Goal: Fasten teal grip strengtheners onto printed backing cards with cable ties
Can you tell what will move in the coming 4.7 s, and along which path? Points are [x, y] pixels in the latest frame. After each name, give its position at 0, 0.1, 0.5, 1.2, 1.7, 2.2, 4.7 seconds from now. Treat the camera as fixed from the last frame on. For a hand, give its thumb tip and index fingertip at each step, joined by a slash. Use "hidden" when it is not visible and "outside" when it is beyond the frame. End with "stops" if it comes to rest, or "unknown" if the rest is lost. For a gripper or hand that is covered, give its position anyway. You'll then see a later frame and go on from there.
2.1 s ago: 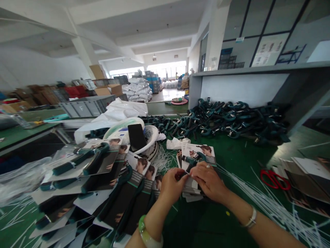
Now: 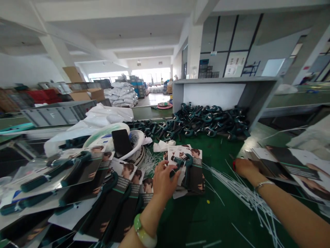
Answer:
red-handled scissors: [235, 164] [230, 165] [203, 174] [197, 169] [197, 175] [193, 174] [229, 165]
teal grip strengthener tied to a card: [186, 171] [186, 171] [189, 170] [189, 170] [188, 170] [185, 169] [114, 201]
left hand: [178, 172]/[175, 169] [181, 172]/[180, 171] [181, 165]/[180, 172] [183, 167]/[182, 170] [177, 162]/[177, 164] [174, 171]/[171, 172] unknown

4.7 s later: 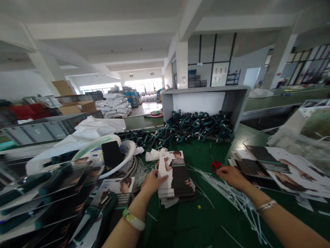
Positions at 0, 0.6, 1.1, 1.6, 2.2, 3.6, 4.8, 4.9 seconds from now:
printed backing card: hidden [177, 177] [170, 178] [169, 179] [168, 182] [166, 195] [149, 191] [148, 190]
white cable tie: hidden [213, 183] [192, 210] [195, 209] [194, 211] hidden [158, 180] [161, 179]
right hand: [216, 172]/[218, 178] [208, 158]/[208, 161] [174, 176]/[180, 173] [169, 180]/[178, 179] [170, 182]/[176, 185] [166, 184]/[166, 186] [162, 190]/[159, 193] [162, 188]/[160, 190]

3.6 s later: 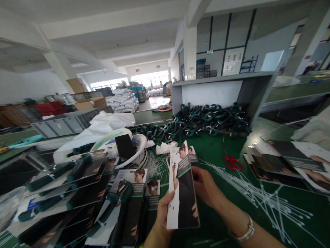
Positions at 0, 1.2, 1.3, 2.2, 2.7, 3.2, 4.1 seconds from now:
printed backing card: [182, 187] [163, 182] [163, 182] [179, 186] [187, 183] [192, 184] [183, 168]
white cable tie: hidden [172, 173] [175, 172] [182, 192] [188, 206] [191, 176] hidden
left hand: [175, 191]/[181, 184] [167, 184]/[171, 180] [166, 184]/[170, 180] [174, 190]/[177, 186] [178, 189]/[177, 177] [187, 192]/[183, 180] [176, 178]/[169, 171]
right hand: [182, 177]/[181, 179] [177, 183]/[174, 185] [177, 180]/[175, 183] [181, 176]/[174, 172] [195, 175]/[189, 169] [188, 165]/[187, 167] [222, 184]/[220, 183]

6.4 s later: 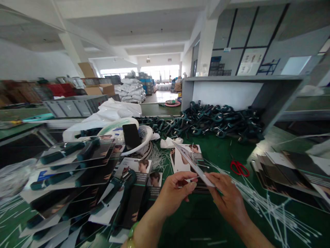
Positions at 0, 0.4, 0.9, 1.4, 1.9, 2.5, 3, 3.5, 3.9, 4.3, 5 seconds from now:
printed backing card: [192, 163] [199, 160] [195, 160] [183, 166] [191, 164] [194, 167] stops
teal grip strengthener: hidden hidden hidden hidden hidden [192, 130] [199, 145] [192, 161] [192, 160] [193, 163] [194, 164]
white cable tie: [192, 179] [208, 173] [206, 173] [188, 167] [197, 173] [197, 173] [197, 173] hidden hidden hidden hidden
left hand: [195, 182]/[195, 176] [208, 168]/[206, 171] [206, 170]/[203, 174] [188, 170]/[177, 162] [177, 166]/[179, 168] [195, 187]/[184, 164] [193, 186]/[183, 165] [177, 165]/[171, 155] [193, 150]/[191, 145] [195, 155]/[197, 155] [192, 157]/[197, 158]
right hand: [209, 184]/[205, 174] [215, 177]/[209, 171] [212, 179]/[207, 173] [202, 182]/[194, 175] [192, 141]/[191, 144] [192, 130]/[193, 130] [204, 145]/[203, 144] [206, 164]/[201, 162] [199, 167]/[195, 166] [196, 159]/[195, 159] [194, 160]/[194, 163]

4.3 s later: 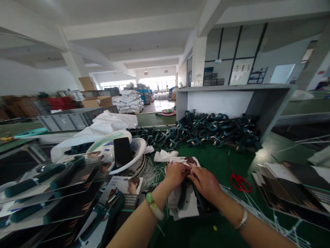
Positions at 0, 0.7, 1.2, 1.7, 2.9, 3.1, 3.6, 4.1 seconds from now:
white cable tie: hidden hidden hidden hidden hidden hidden [194, 215] [185, 194]
left hand: [190, 171]/[192, 170] [187, 174]/[192, 174] [187, 178]/[194, 173] [192, 174]/[193, 175] [190, 180]/[188, 178] [190, 181]/[188, 178] [196, 216]/[194, 209] [188, 198]/[189, 194]
right hand: [190, 176]/[190, 176] [189, 177]/[189, 181] [189, 176]/[192, 182] [190, 177]/[188, 177] [192, 188]/[192, 194] [199, 202]/[196, 191] [207, 209]/[202, 199] [189, 196]/[186, 196]

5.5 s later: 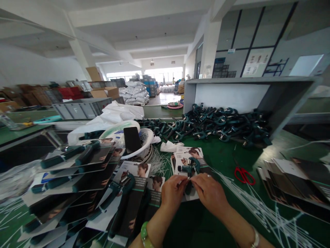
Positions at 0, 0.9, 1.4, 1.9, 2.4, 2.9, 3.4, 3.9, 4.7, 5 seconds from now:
red-handled scissors: [242, 173] [242, 173] [242, 173] [242, 173] [240, 172] [240, 165] [212, 170] [204, 171] [202, 175] [199, 171]
white cable tie: [189, 178] [190, 172] [185, 179] [187, 176] [191, 181] [195, 186] [195, 186] [195, 186] [187, 177] [187, 177]
left hand: [186, 180]/[188, 179] [187, 179]/[188, 175] [178, 180]/[178, 177] [185, 174]/[181, 175] [184, 176]/[180, 177] [192, 174]/[191, 175] [190, 170]/[191, 173] [191, 171]/[192, 174] [184, 176]/[180, 177] [184, 176]/[180, 177]
right hand: [194, 181]/[190, 181] [195, 167]/[194, 169] [189, 182]/[187, 185] [193, 179]/[192, 185] [238, 170]/[238, 170] [233, 166]/[231, 163] [216, 177]/[206, 169] [208, 173]/[200, 167] [204, 188]/[200, 177] [201, 183]/[197, 174]

